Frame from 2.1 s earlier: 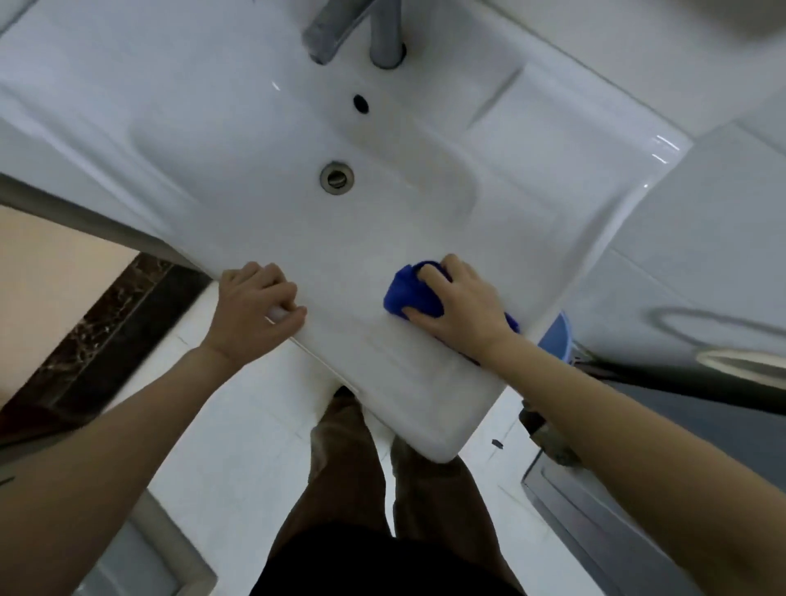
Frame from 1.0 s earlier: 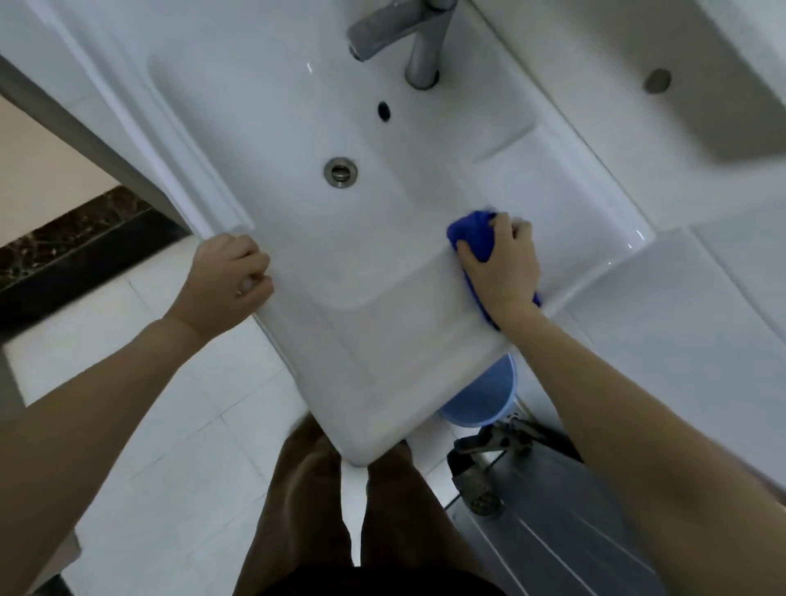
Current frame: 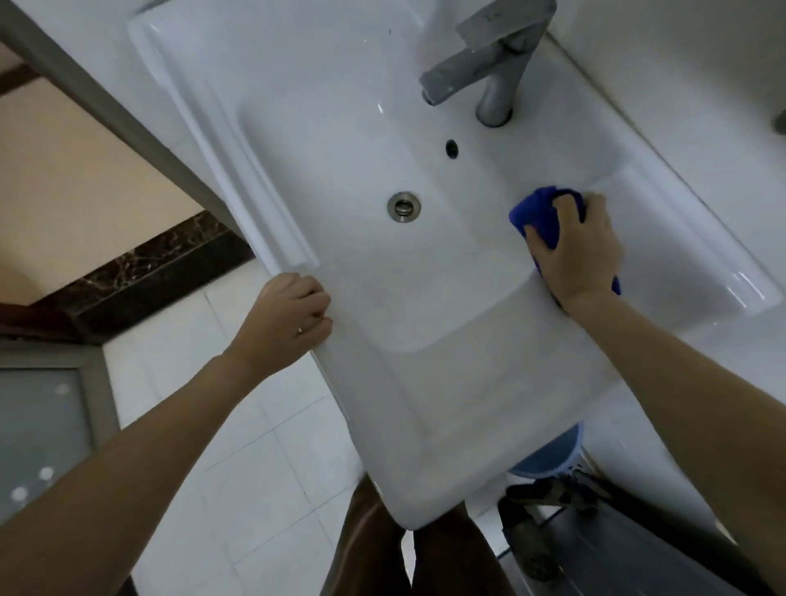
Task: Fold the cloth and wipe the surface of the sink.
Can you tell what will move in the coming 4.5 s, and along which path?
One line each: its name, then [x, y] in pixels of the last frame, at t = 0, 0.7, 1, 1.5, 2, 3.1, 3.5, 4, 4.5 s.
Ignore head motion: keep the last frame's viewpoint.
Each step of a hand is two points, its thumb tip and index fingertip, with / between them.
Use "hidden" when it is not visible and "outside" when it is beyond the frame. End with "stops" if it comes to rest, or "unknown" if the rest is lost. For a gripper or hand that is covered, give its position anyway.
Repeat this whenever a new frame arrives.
blue cloth: [545, 219] [569, 248] [409, 363] [531, 300] [563, 174] [482, 490] outside outside outside
left hand: [324, 311]/[310, 321] [387, 428]/[383, 434] [391, 429]/[389, 432] [386, 427]/[385, 430] [388, 424]/[387, 430] [344, 524]/[354, 467] outside outside outside
right hand: [532, 228]/[562, 210] [546, 258]/[580, 237] [400, 380]/[420, 347] [517, 310]/[544, 282] [567, 194]/[564, 161] [469, 487]/[465, 449] [318, 586]/[308, 537] outside/[47, 570] outside

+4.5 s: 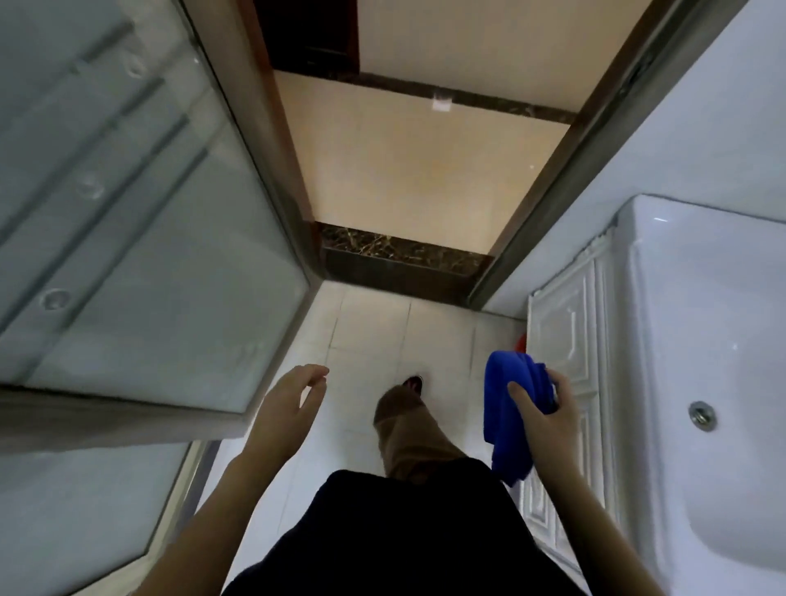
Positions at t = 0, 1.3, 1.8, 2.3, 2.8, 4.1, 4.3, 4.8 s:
blue cloth: [513, 406] [587, 276] [708, 313] outside outside outside outside outside
left hand: [319, 382]/[328, 372] [548, 171]/[546, 181] [688, 231]/[673, 246] [775, 269]/outside [746, 275]/[768, 275] stops
right hand: [510, 382]/[536, 364] [593, 268]/[601, 288] [724, 303]/[734, 329] outside outside outside outside outside

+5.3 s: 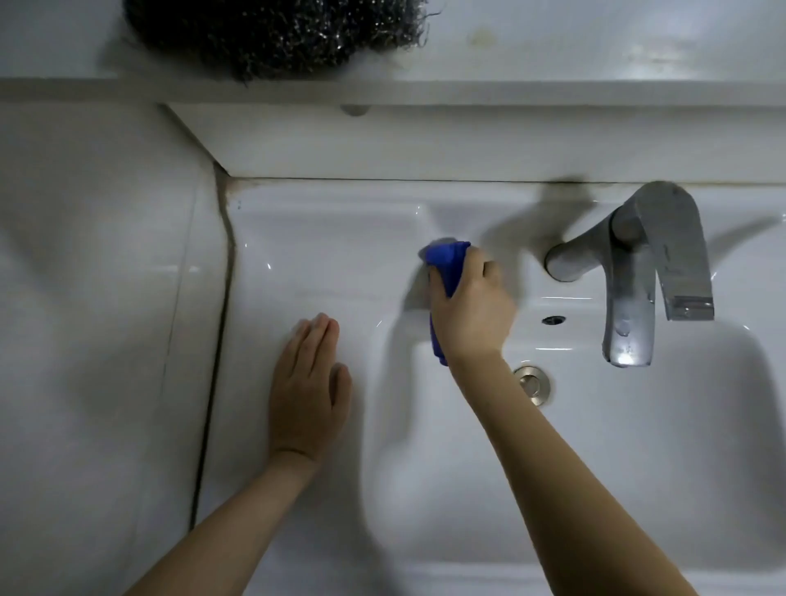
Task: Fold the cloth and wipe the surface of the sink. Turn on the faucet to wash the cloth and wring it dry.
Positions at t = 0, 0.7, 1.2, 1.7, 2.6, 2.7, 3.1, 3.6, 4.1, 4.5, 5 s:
blue cloth: [447, 270] [429, 292] [471, 266] [445, 310] outside outside outside outside outside outside [598, 437]
metal faucet lever: [679, 248] [679, 248] [679, 248] [679, 248] [679, 248] [679, 248] [679, 248] [679, 248] [683, 248] [679, 229] [684, 231]
left hand: [334, 363]/[327, 322] [335, 364]/[327, 322] [334, 366]/[327, 324] [334, 367]/[328, 325] outside/[347, 591] outside outside outside [685, 311]/[708, 327] [703, 274]/[718, 287] [539, 352]/[554, 360]
right hand: [442, 266]/[474, 260] [414, 295]/[445, 273] [465, 270]/[489, 240] [435, 313]/[461, 287] outside outside outside outside outside outside [605, 389]/[603, 367]

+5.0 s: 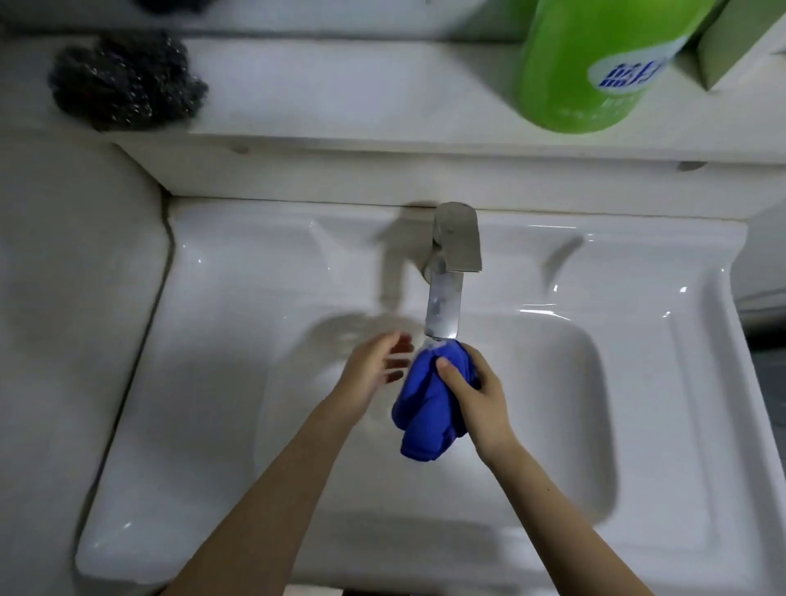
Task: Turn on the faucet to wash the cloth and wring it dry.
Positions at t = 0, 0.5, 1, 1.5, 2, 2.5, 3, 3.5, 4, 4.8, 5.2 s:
blue cloth: [431, 401] [404, 390] [418, 384] [435, 414] [416, 379] [444, 406] [409, 381] [445, 405] [412, 374] [445, 403] hidden
left hand: [399, 336]/[415, 344] [407, 345]/[401, 352] [387, 344]/[401, 362] [424, 366]/[445, 377] [413, 353]/[410, 369] [428, 368]/[445, 377] [417, 363]/[412, 377] [426, 366]/[443, 370] [413, 359]/[409, 371] [424, 358]/[439, 362] unknown
right hand: [436, 362]/[442, 347] [419, 368]/[418, 381] [453, 363]/[439, 360] [419, 344]/[428, 365] [400, 382]/[408, 406] [425, 347]/[434, 353] [391, 384]/[407, 404] [428, 343]/[437, 352] [394, 380]/[409, 401] [418, 345]/[427, 360] unknown

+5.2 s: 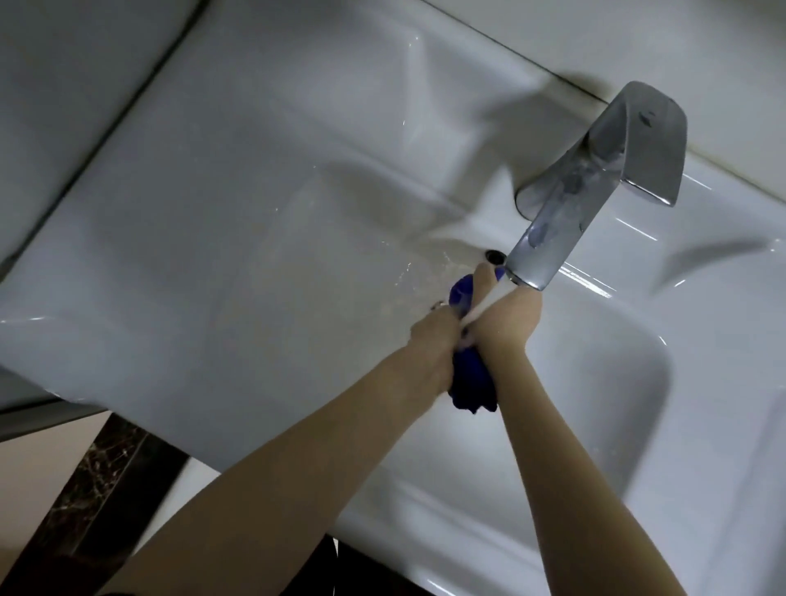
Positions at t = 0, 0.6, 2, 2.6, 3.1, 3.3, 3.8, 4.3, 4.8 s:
blue cloth: hidden hidden [404, 367] [473, 384] [512, 466] [550, 554] [482, 511] [497, 466] [509, 466]
metal faucet lever: [655, 143] [655, 143] [655, 149] [653, 162] stops

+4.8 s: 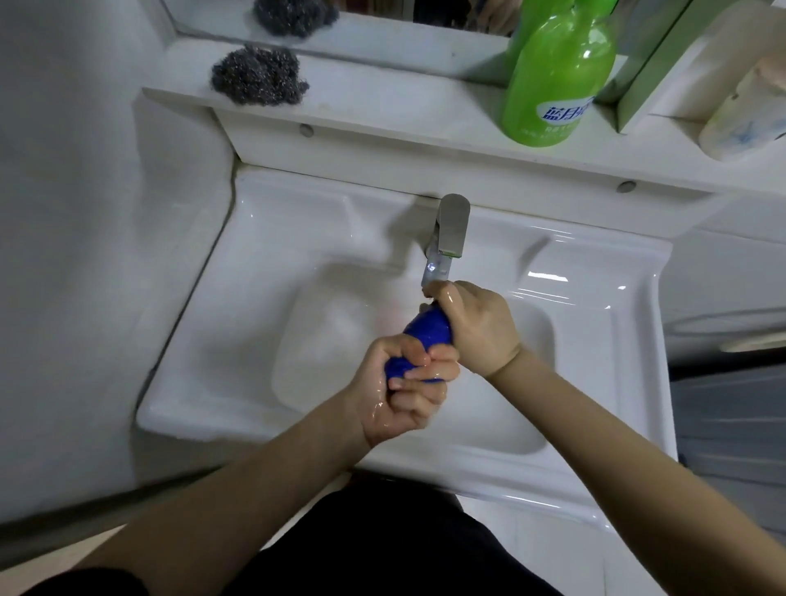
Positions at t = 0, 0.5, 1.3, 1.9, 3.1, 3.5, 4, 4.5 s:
blue cloth: [424, 337] [425, 352] [441, 346] [445, 324] [456, 357] [435, 347] [424, 316] [425, 326]
right hand: [428, 300]/[432, 288] [438, 338]/[441, 331] [439, 324]/[453, 332] [432, 360]/[436, 324] [463, 310]/[460, 305] [462, 340]/[459, 330] [430, 304]/[439, 262] [499, 290]/[475, 298]

